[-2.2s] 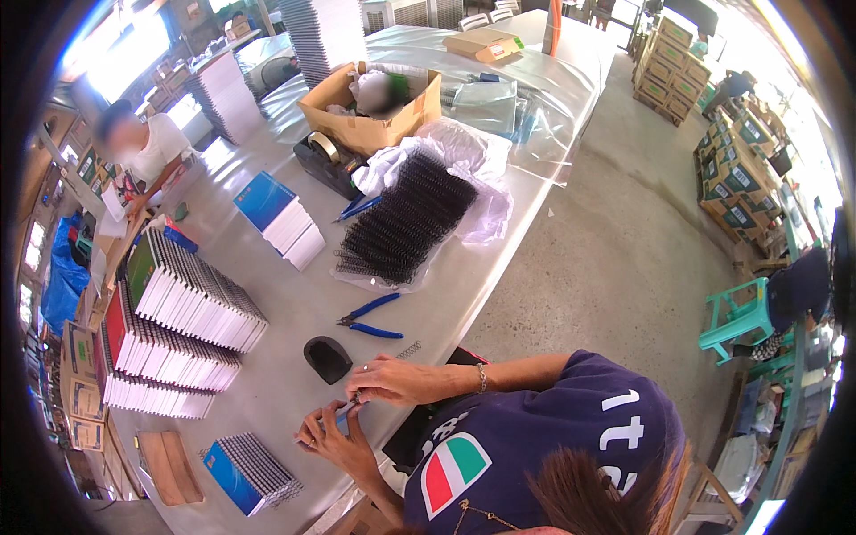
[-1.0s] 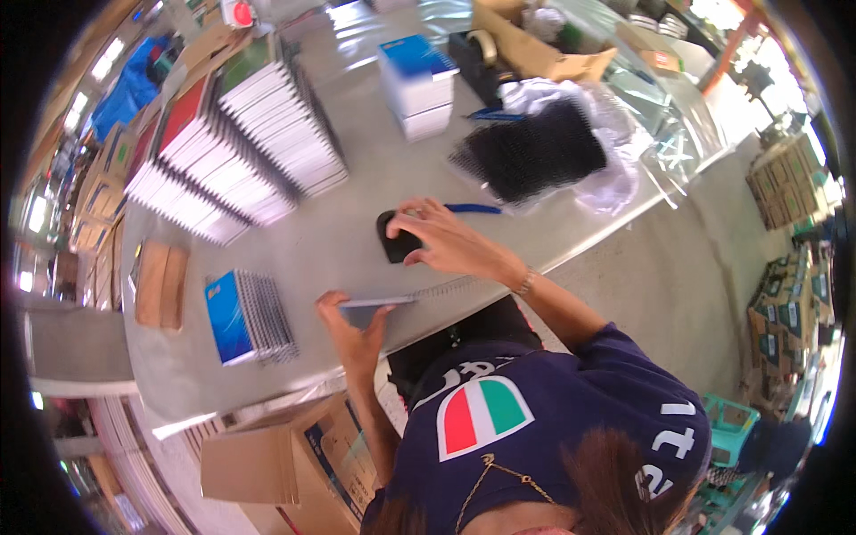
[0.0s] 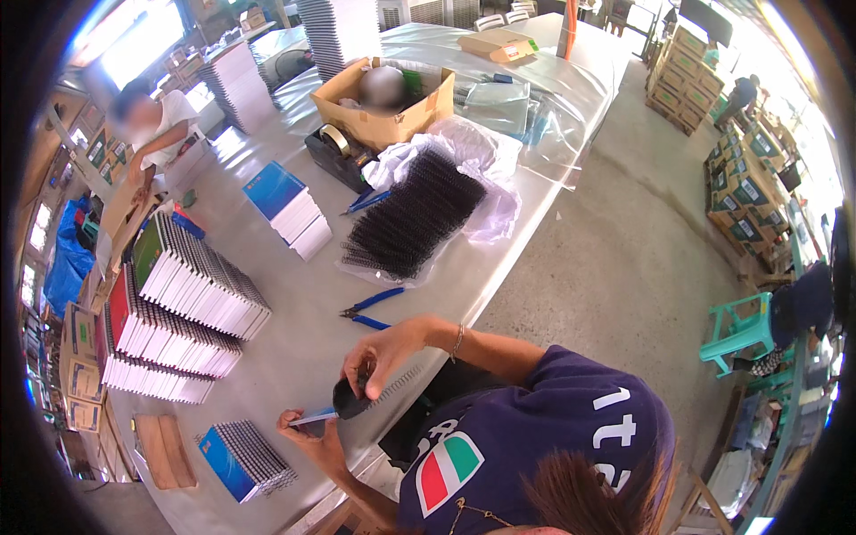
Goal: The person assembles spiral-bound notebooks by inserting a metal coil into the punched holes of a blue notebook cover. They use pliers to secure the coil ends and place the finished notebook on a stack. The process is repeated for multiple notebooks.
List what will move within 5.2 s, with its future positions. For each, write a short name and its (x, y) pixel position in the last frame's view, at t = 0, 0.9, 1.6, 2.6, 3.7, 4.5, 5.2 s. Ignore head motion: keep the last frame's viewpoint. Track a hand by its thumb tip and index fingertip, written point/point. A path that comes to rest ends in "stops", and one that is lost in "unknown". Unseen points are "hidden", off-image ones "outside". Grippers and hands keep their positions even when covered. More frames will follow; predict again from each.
small blue notebook: (316, 420) (316, 423) (328, 420) (336, 409) (331, 395) (326, 392) (212, 473)
black spiral coil: (384, 392) (371, 416) (362, 417) (360, 402) (323, 390) (320, 388) (195, 486)
black rubber pad: (352, 396) (350, 416) (343, 412) (334, 386) (326, 345) stops
blue-handled pliers: (368, 310) (368, 310) (368, 310) (368, 310) (350, 373) (376, 434) (381, 318)
left hand: (330, 418)/(292, 412) (340, 416)/(284, 409) (356, 417)/(290, 405) (370, 403)/(306, 385) (326, 408)/(319, 400) (331, 420)/(317, 407) (210, 489)/(208, 488)
right hand: (374, 400)/(364, 396) (378, 420)/(365, 414) (373, 408)/(366, 408) (358, 401)/(356, 383) (360, 380)/(329, 360) (357, 423)/(341, 420) (381, 324)/(365, 309)

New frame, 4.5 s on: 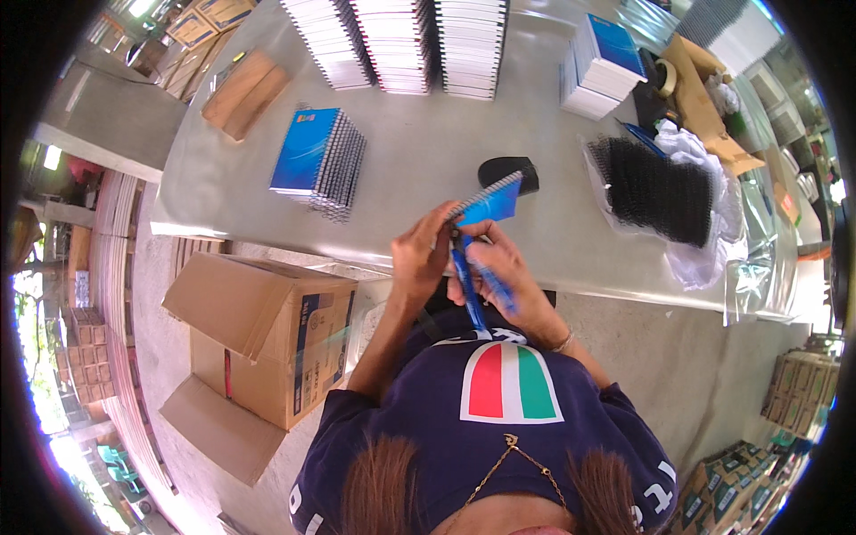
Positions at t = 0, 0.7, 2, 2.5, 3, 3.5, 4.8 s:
small blue notebook: (488, 203) (292, 138) (303, 150) stops
black spiral coil: (484, 194) (259, 131) (277, 140) (327, 150) stops
blue-handled pliers: (475, 278) (563, 212) (566, 213) (576, 216) stops
small blue notebook: (617, 44) (617, 44) (617, 44) (617, 44) (605, 46) (621, 41) (453, 196)
left hand: (444, 222)/(452, 201) (260, 151)/(256, 149) (274, 166)/(276, 167) (265, 174)/(259, 170) (307, 178)/(306, 171) (484, 197)/(492, 180) (445, 199)/(459, 188)
right hand: (480, 254)/(460, 233) (554, 214)/(561, 192) (559, 212)/(565, 191) (610, 151)/(621, 142) (621, 63)/(622, 68) (642, 78)/(653, 70) (667, 229)/(682, 221)

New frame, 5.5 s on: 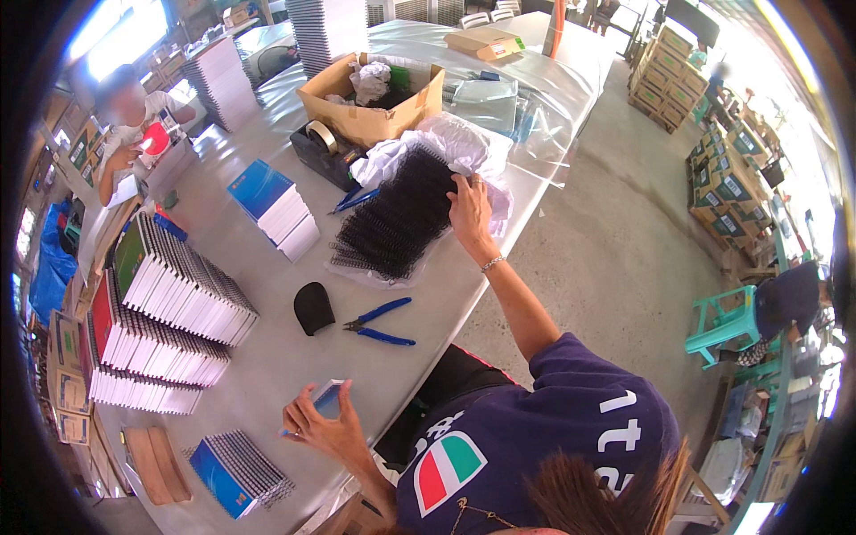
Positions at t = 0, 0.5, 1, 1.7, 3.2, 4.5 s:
black spiral coil: hidden (440, 165) (428, 166) (365, 346) (346, 348) (355, 348)
left hand: (344, 383)/(309, 388) (338, 381)/(318, 393) (338, 383)/(317, 391) (347, 378)/(326, 385) (328, 385)/(316, 383) (325, 393)/(296, 390)
right hand: (452, 195)/(455, 177) (454, 202)/(455, 182) (447, 188)/(450, 178) (349, 361)/(344, 353) (336, 373)/(321, 361) (330, 376)/(329, 366)

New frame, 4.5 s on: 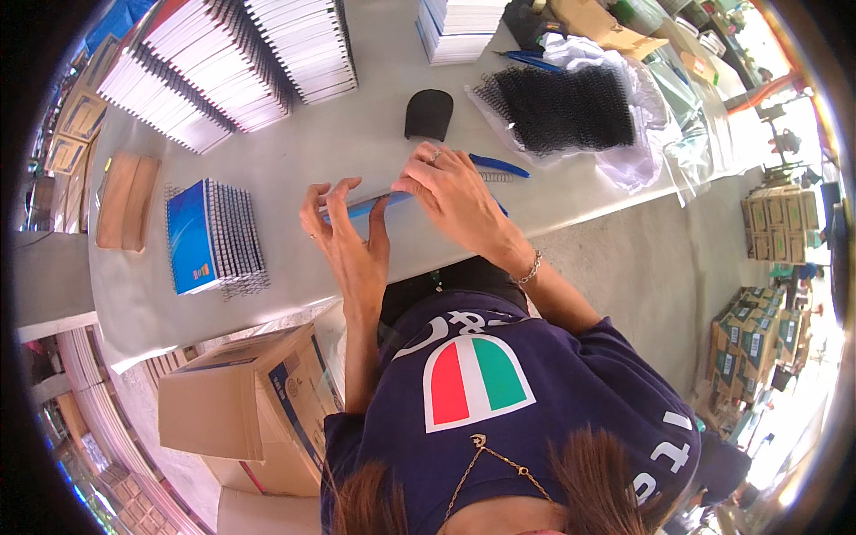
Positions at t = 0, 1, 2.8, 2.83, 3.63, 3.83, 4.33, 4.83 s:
black rubber pad: (428, 114) (405, 129) (422, 213) (418, 220) (399, 212) (379, 227) (381, 212) (387, 203)
small blue notebook: (370, 206) (350, 219) (340, 216) (340, 216) (351, 222) (324, 218) (362, 222) (366, 220)
black spiral coil: (455, 179) (438, 224) (407, 242) (409, 242) (385, 242) (386, 244) (380, 235) (376, 230)
left hand: (381, 204)/(357, 181) (365, 225)/(322, 199) (362, 229)/(311, 181) (361, 229)/(310, 180) (360, 228)/(317, 185) (353, 226)/(316, 185) (361, 234)/(328, 184) (359, 231)/(322, 180)
right hand: (405, 189)/(411, 179) (397, 162)/(401, 114) (450, 231)/(412, 219) (446, 232)/(412, 220) (418, 243)/(399, 224) (414, 248)/(395, 226) (410, 235)/(398, 212) (425, 217)/(411, 214)

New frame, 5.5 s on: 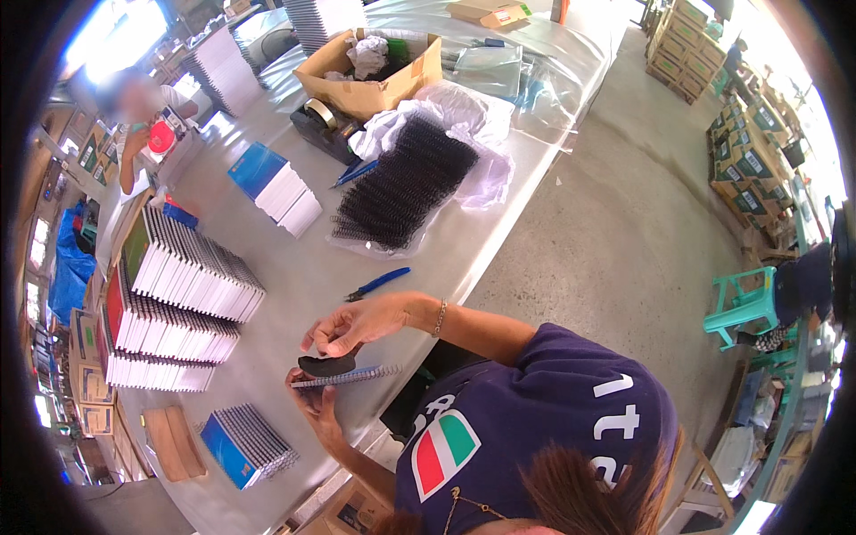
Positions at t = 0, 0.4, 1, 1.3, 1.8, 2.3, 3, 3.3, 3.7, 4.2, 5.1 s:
black rubber pad: (328, 364) (330, 368) (307, 304) stops
blue-handled pliers: (373, 288) (373, 288) (373, 288) (373, 288) (373, 288) (373, 288) (373, 288) (373, 288) (373, 288) (371, 298) (356, 370)
small blue notebook: (333, 379) (346, 376) (326, 375) (323, 382) (333, 368) (335, 362) (337, 369) (339, 359) (334, 359) (328, 357) (338, 364)
black spiral coil: (348, 377) (355, 378) (316, 374) (317, 374) (332, 355) (332, 351) (339, 351) (336, 346) (329, 345) (323, 345) (331, 351)
left hand: (331, 385)/(298, 368) (335, 385)/(304, 362) (313, 385)/(305, 371) (316, 390)/(308, 381) (317, 391)/(309, 388) (318, 391)/(313, 387) (323, 383)/(313, 383) (321, 374)/(309, 372) (319, 372)/(306, 367) (309, 382)/(292, 375) (329, 378)/(321, 370)
right hand: (331, 355)/(332, 360) (337, 373)/(340, 364) (319, 367)/(306, 348) (324, 380)/(316, 371) (323, 384)/(310, 375) (323, 390)/(315, 375) (324, 388)/(315, 379) (328, 366)/(311, 352) (324, 364)/(305, 350) (373, 303)/(354, 277) (379, 393)/(342, 358)

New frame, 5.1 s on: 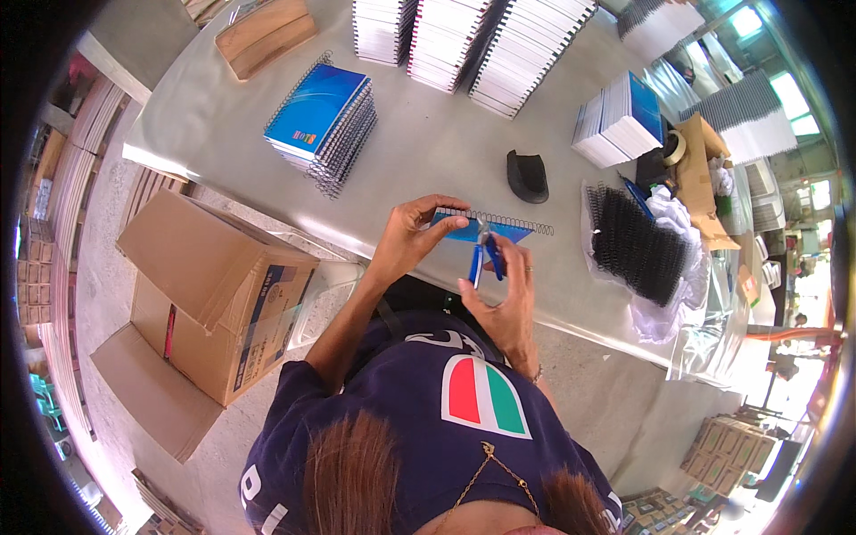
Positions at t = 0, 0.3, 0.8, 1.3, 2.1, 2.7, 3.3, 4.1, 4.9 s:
blue-handled pliers: (484, 251) (454, 255) (456, 256) (462, 276) (555, 239) stops
small blue notebook: (481, 227) (484, 228) (485, 219) (483, 215) (300, 70) (320, 112) (323, 101) (328, 102) (326, 108)
black spiral coil: (495, 218) (494, 219) (488, 206) (482, 205) (313, 39) (339, 117) stops
left hand: (462, 220)/(464, 207) (451, 224)/(460, 210) (439, 222)/(452, 208) (443, 224)/(450, 209) (252, 27)/(273, 12) (368, 78)/(366, 62) (354, 120)/(335, 66) (369, 116)/(352, 64) (363, 95)/(356, 82)
right hand: (465, 283)/(498, 235) (442, 282)/(471, 237) (442, 283)/(469, 242) (468, 284)/(456, 259) (549, 256)/(567, 232) stops

